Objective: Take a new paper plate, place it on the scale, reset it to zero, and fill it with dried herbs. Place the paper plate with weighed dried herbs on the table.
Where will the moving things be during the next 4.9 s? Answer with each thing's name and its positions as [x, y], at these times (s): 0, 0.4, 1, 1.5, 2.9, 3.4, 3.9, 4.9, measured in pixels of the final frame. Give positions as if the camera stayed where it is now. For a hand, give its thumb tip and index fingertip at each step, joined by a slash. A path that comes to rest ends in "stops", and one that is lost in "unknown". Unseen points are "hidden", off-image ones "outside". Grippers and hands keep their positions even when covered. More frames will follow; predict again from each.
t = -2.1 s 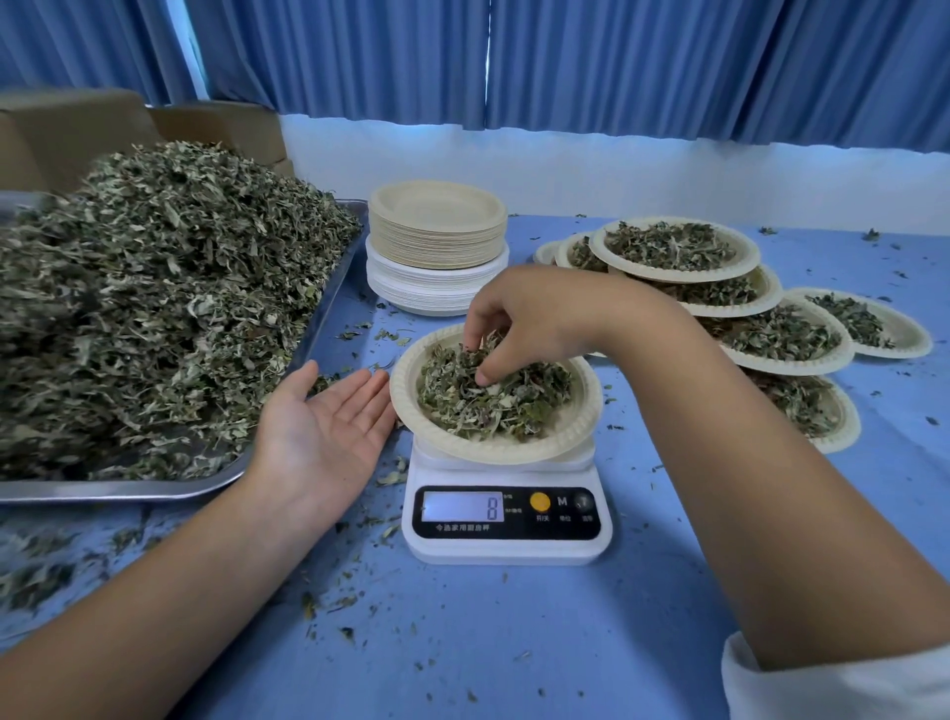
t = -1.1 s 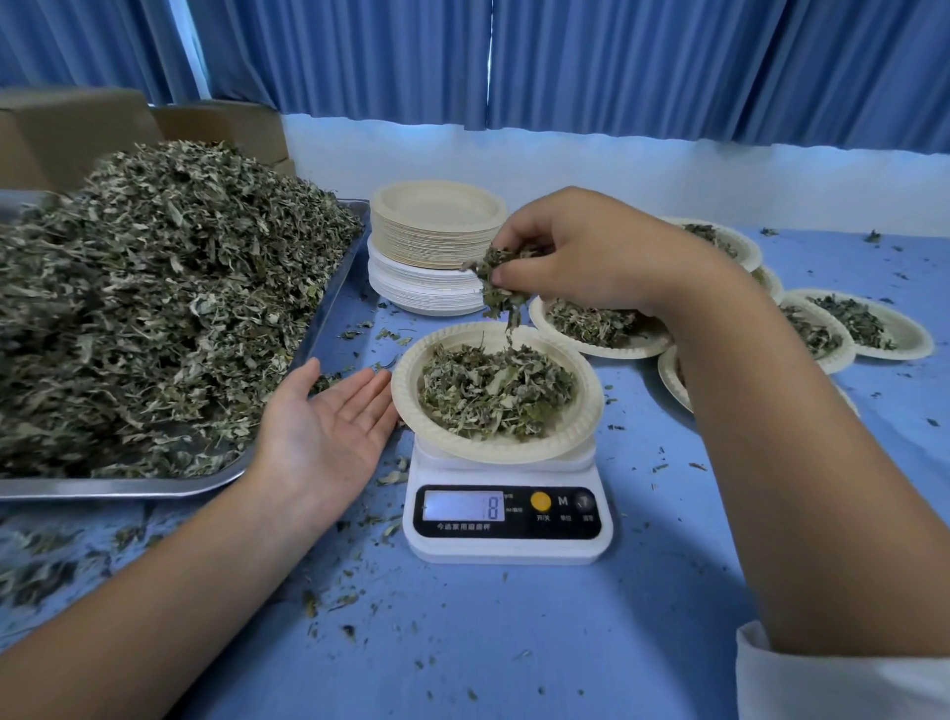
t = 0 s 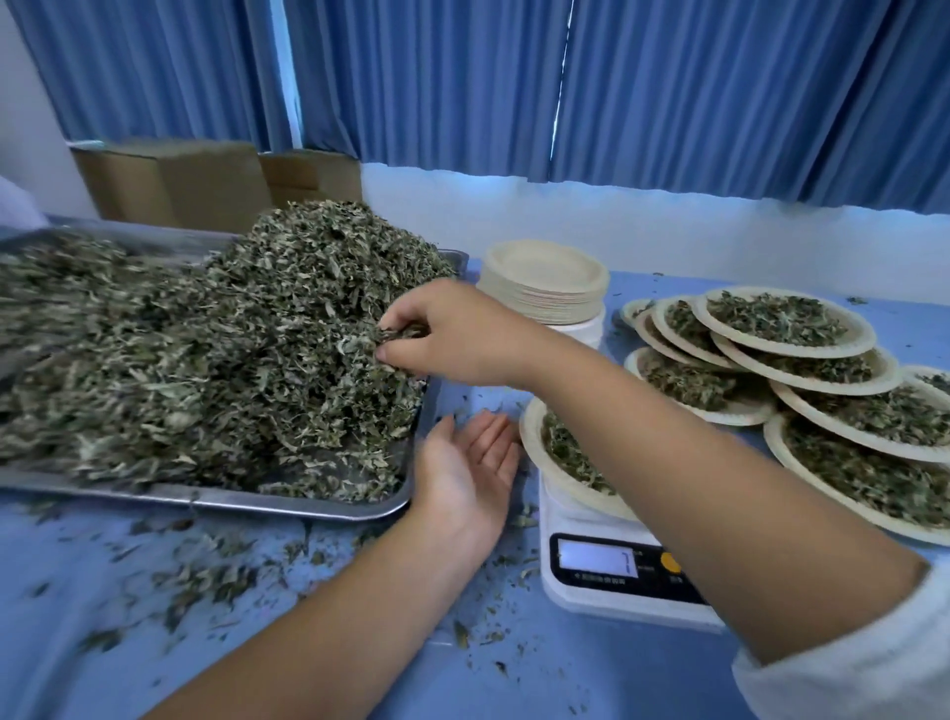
paper plate of dried herbs: [582, 456] [582, 456] [582, 456] [582, 456] outside outside outside [930, 388]
left hand: [452, 410]/[497, 412] [453, 411]/[497, 402] [494, 405]/[508, 396] [522, 418]/[521, 402] [920, 390]/outside outside outside outside
right hand: [379, 349]/[399, 357] [348, 385]/[331, 381] [596, 360]/[580, 357] [692, 405]/[686, 401] outside outside outside outside

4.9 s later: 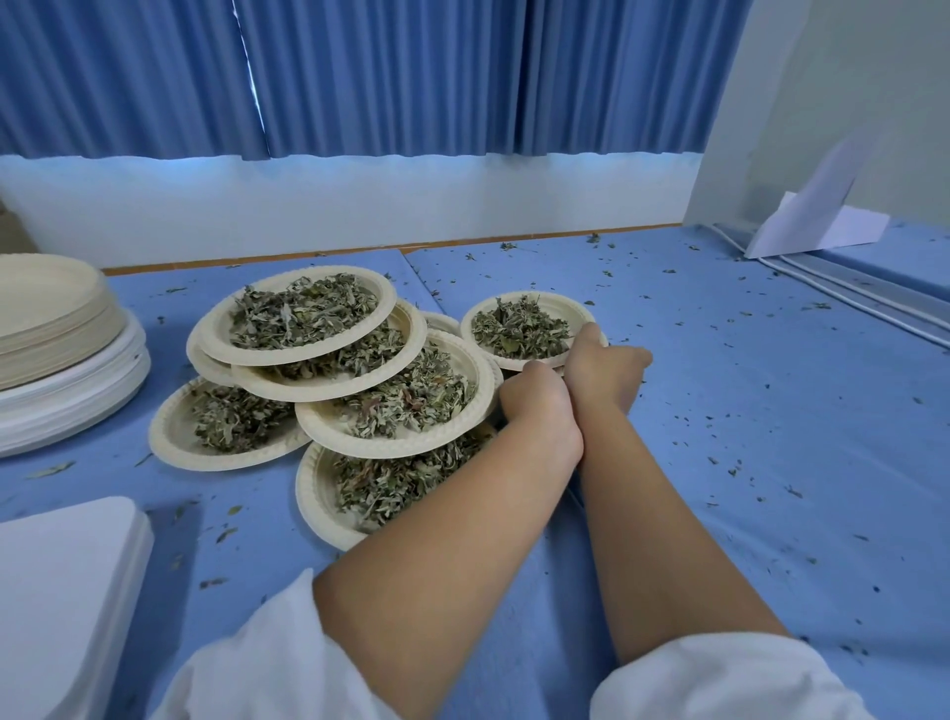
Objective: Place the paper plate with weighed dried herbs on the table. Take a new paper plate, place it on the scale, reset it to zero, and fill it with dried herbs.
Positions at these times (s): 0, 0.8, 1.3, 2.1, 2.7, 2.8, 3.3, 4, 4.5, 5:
beige paper plate: [27, 297] [27, 297] [27, 297] outside outside outside outside [43, 491] [77, 566] [66, 592]
left hand: [547, 372]/[561, 368] [461, 369]/[473, 380] outside outside outside outside outside outside outside outside
right hand: [596, 331]/[613, 352] [477, 309]/[487, 336] outside outside outside outside outside [94, 480]/[103, 443] [87, 534]/[80, 513] [80, 485]/[117, 500]

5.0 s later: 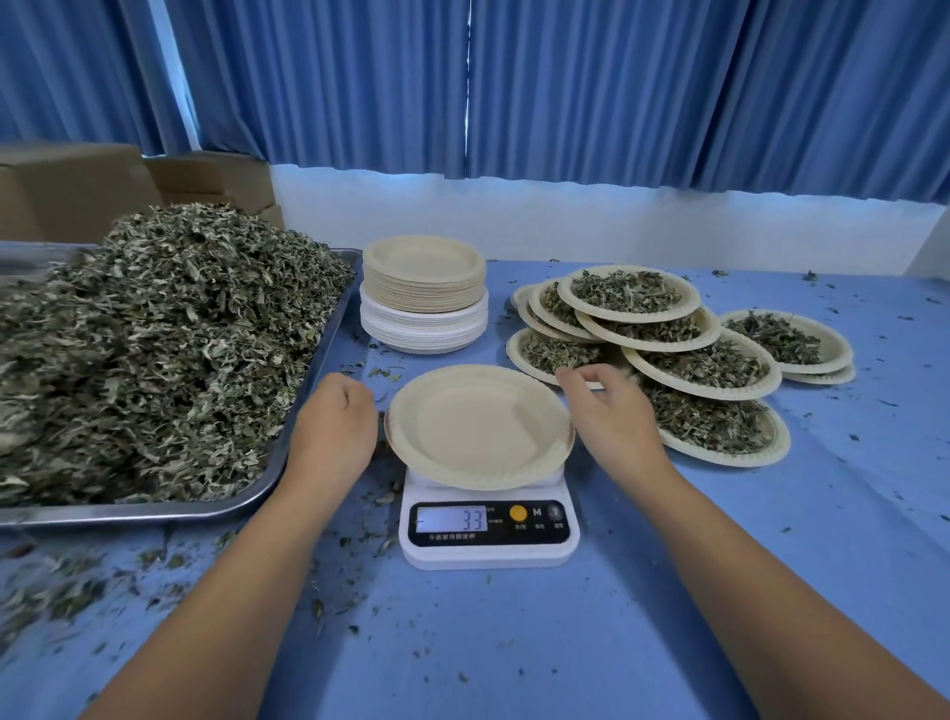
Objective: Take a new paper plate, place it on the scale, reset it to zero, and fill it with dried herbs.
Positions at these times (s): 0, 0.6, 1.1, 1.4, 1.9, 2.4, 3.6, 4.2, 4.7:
pinch of dried herbs: hidden hidden hidden [238, 408] [210, 358] [202, 333] [460, 414] [460, 421] [464, 427]
left hand: [349, 385]/[371, 399] [348, 381]/[364, 369] [300, 380]/[346, 370] [299, 404]/[318, 412] [339, 400]/[365, 385] [324, 393]/[353, 370] [327, 389]/[367, 367] stops
right hand: [559, 364]/[560, 380] [448, 353]/[450, 361] [236, 397]/[218, 349] [229, 425]/[222, 393] [202, 372]/[212, 361] [198, 350]/[238, 353] [456, 424]/[454, 396] [441, 395]/[435, 395] [441, 419]/[436, 416]

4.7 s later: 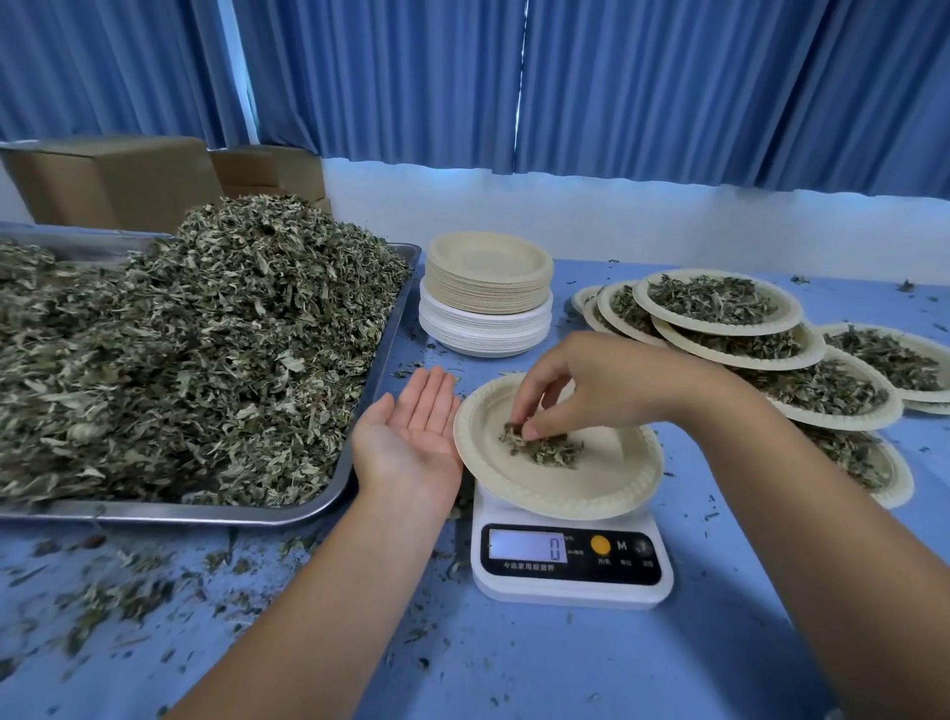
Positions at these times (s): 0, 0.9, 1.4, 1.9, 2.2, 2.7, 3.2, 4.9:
pinch of dried herbs: hidden [290, 429] [286, 408] [362, 325] [486, 331] [537, 406] [551, 419] hidden
right hand: [518, 434]/[511, 430] [292, 450]/[272, 423] [284, 418]/[268, 404] [340, 317]/[347, 297] [480, 315]/[474, 298] [518, 407]/[516, 382] [540, 379]/[539, 373] [317, 469]/[283, 435]

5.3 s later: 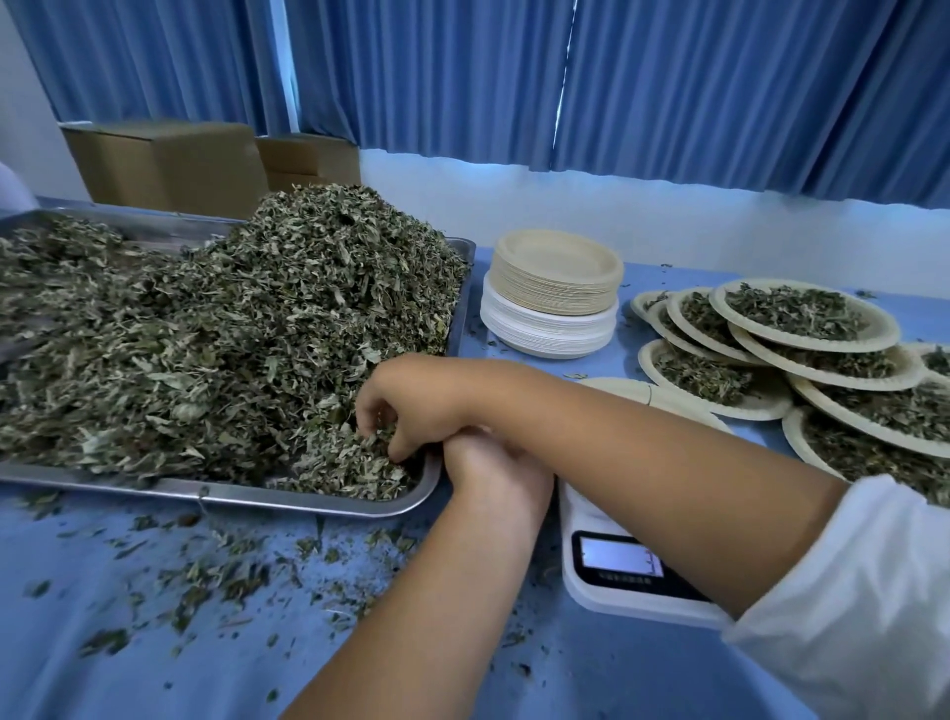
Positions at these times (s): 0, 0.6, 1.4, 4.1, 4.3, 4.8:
pinch of dried herbs: [378, 438] [456, 344] [676, 435] hidden hidden hidden
pinch of dried herbs: hidden hidden hidden [408, 334] [487, 317] [627, 386]
right hand: [388, 452]/[361, 431] [435, 363]/[425, 335] [648, 415]/[636, 412] [406, 342]/[398, 325] [476, 319]/[478, 303] [613, 385]/[609, 367]

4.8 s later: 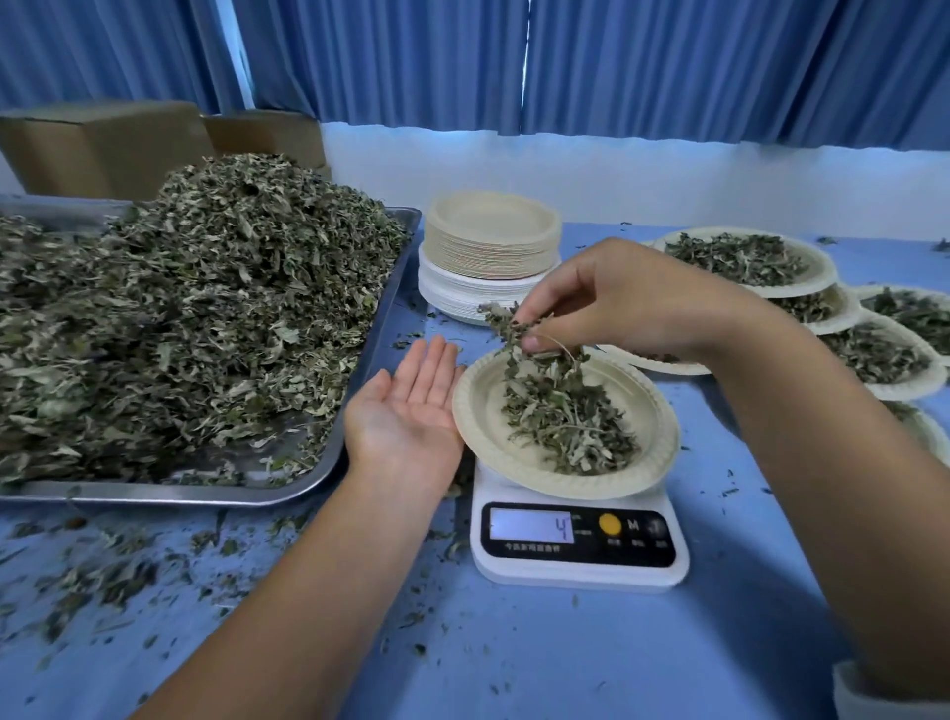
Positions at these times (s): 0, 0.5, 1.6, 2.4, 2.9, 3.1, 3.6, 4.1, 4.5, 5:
pinch of dried herbs: [531, 347] [549, 386] [553, 399] hidden hidden hidden hidden hidden hidden hidden
pinch of dried herbs: hidden hidden hidden hidden hidden [300, 372] [286, 384] [322, 329] [450, 332] [520, 391]
left hand: [396, 366]/[441, 342] [401, 366]/[448, 343] [406, 368]/[452, 345] [406, 367]/[452, 345] [397, 368]/[410, 348] [402, 364]/[409, 360] [396, 363]/[406, 346] [387, 370]/[431, 339] [393, 364]/[432, 339] [398, 367]/[443, 341]
right hand: [520, 348]/[515, 329] [543, 388]/[524, 363] [541, 371]/[539, 369] [543, 411]/[545, 420] [353, 359]/[341, 360] [305, 378]/[279, 356] [289, 387]/[282, 375] [311, 335]/[324, 331] [452, 344]/[450, 336] [501, 388]/[532, 398]

